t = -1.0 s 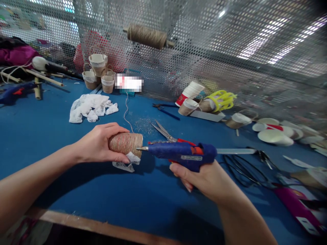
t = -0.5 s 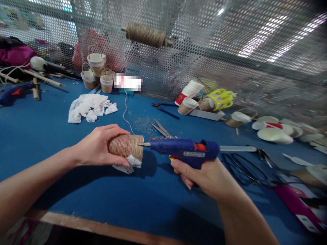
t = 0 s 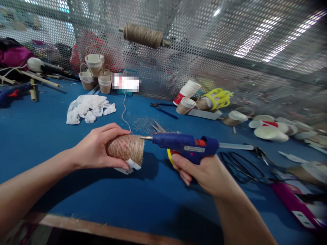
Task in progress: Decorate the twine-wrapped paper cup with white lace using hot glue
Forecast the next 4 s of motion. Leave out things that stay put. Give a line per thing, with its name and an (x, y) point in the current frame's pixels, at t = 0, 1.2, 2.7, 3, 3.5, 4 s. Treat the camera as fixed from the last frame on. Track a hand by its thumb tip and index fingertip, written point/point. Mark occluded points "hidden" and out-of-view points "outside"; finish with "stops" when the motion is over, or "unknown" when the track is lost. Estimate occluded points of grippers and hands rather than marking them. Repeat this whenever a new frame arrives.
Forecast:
twine-wrapped paper cup: (126, 150) (125, 145) (126, 136) (129, 141) (149, 134) (141, 157)
white lace strip: (131, 165) (128, 164) (130, 147) (134, 155) (140, 148) (135, 151)
blue hot glue gun: (186, 146) (185, 148) hidden (184, 131) stops
left hand: (129, 168)/(131, 134) (126, 160)/(129, 130) (130, 138)/(130, 133) (134, 148)/(132, 135) (141, 164)/(137, 152) (126, 149)/(121, 153)
right hand: (170, 153)/(182, 171) (170, 154)/(178, 168) (165, 129)/(161, 126) (146, 150)/(142, 146) (162, 142)/(161, 143) (155, 156)/(154, 158)

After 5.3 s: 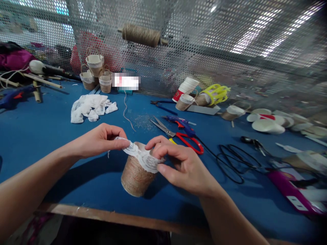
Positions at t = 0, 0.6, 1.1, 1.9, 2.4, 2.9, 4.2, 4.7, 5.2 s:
twine-wrapped paper cup: (138, 171) (139, 179) (140, 185) (130, 174) (126, 154) (128, 153) (129, 154) (126, 151) (127, 151)
white lace strip: (142, 157) (144, 161) (147, 163) (142, 157) (137, 140) (137, 139) stops
left hand: (131, 143)/(124, 150) (133, 146)/(123, 154) (135, 150)/(124, 156) (129, 140)/(145, 151) (127, 127)/(142, 145) (133, 129)/(143, 143) (134, 131)/(138, 137) (129, 127)/(142, 145) (130, 127)/(140, 138)
right hand: (158, 165)/(157, 167) (160, 169)/(159, 171) (162, 172)/(162, 174) (157, 168)/(156, 171) (154, 164)/(146, 160) (151, 166)/(144, 157) (150, 168)/(139, 147) (153, 164)/(143, 146) (155, 149)/(154, 149)

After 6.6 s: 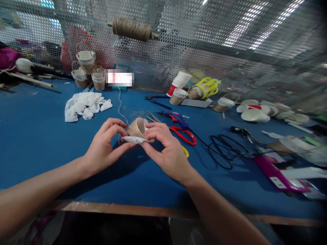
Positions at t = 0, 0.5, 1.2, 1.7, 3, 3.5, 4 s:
twine-wrapped paper cup: (136, 131) (136, 131) (129, 141) (130, 139) (123, 134) stops
white lace strip: (134, 140) (144, 144) (138, 153) (135, 149) (128, 148) stops
blue hot glue gun: (177, 119) (177, 119) (177, 119) (176, 117) (178, 139) stops
left hand: (133, 142)/(127, 137) (130, 137)/(122, 140) (137, 146)/(134, 134) (137, 144)/(131, 133) (131, 140)/(124, 134) stops
right hand: (143, 142)/(146, 144) (146, 139)/(147, 141) (143, 147)/(142, 145) (176, 115)/(178, 114) (164, 145)/(163, 143) (164, 147)/(161, 146) (163, 149)/(162, 147)

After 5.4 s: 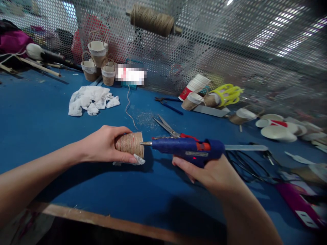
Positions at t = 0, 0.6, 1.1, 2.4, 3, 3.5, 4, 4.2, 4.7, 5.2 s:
twine-wrapped paper cup: (130, 145) (127, 140) (130, 147) (131, 151) stops
white lace strip: (137, 161) (133, 157) (139, 163) (139, 167) (140, 171) (140, 169) (140, 167) (141, 168) (140, 167) (141, 170)
left hand: (138, 161)/(134, 141) (135, 152)/(131, 139) (138, 163)/(135, 140) (137, 169)/(138, 138) (137, 171)/(138, 138) (138, 169)/(137, 136) (137, 166)/(136, 133) (138, 169)/(136, 134) (137, 168)/(135, 132) (140, 171)/(136, 135)
right hand: (171, 159)/(177, 164) (174, 163)/(182, 171) (173, 158)/(186, 168) (172, 159)/(190, 174) (173, 160)/(187, 174) (174, 162)/(188, 176) (175, 161)/(187, 174) (176, 159)/(189, 174) (176, 157)/(201, 181) (175, 160)/(185, 172)

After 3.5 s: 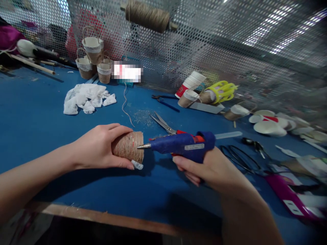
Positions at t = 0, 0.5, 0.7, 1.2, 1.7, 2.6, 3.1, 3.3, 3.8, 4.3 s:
white lace strip: (137, 165) (137, 163) (137, 163) (136, 163) (137, 166) (138, 166) (134, 165) (133, 162) (131, 157) (133, 162)
left hand: (134, 165)/(134, 133) (134, 162)/(133, 130) (134, 165)/(133, 130) (134, 164)/(132, 129) (136, 167)/(133, 132) (135, 168)/(132, 132) (137, 152)/(131, 140) (136, 142)/(131, 140) (133, 130)/(127, 139) (137, 148)/(131, 134)
right hand: (169, 157)/(183, 171) (171, 156)/(183, 168) (171, 154)/(185, 168) (172, 152)/(196, 174) (170, 155)/(180, 167) (172, 153)/(183, 168) (170, 156)/(185, 171) (170, 158)/(183, 170) (170, 159)/(184, 170) (171, 156)/(180, 166)

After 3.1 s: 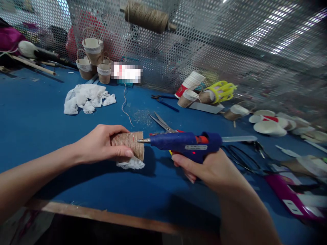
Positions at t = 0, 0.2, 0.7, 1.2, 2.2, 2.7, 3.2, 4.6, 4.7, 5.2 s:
twine-wrapped paper cup: (128, 146) (128, 146) (125, 140) (128, 143) (127, 135) (128, 137) (125, 148) (130, 156) (129, 156) (130, 161)
white lace strip: (133, 164) (132, 161) (131, 156) (132, 161) (136, 152) (144, 145) (143, 151) (139, 142) (137, 140) (136, 143)
blue hot glue gun: (188, 145) (189, 146) (189, 149) (189, 144) (196, 118) (179, 119) (184, 124) stops
left hand: (136, 151)/(130, 140) (135, 141)/(130, 140) (132, 130)/(126, 139) (136, 147)/(130, 134) (130, 130)/(127, 128) (129, 135)/(135, 129) (126, 128)/(139, 139) (133, 140)/(126, 140) (133, 138)/(126, 138) (128, 124)/(122, 132)
right hand: (168, 155)/(184, 170) (169, 157)/(182, 169) (169, 158)/(182, 169) (169, 155)/(179, 165) (184, 125)/(188, 130) (178, 119)/(182, 125) (153, 160)/(145, 153) (143, 158)/(140, 157) (142, 155)/(140, 157) (144, 163)/(151, 165)

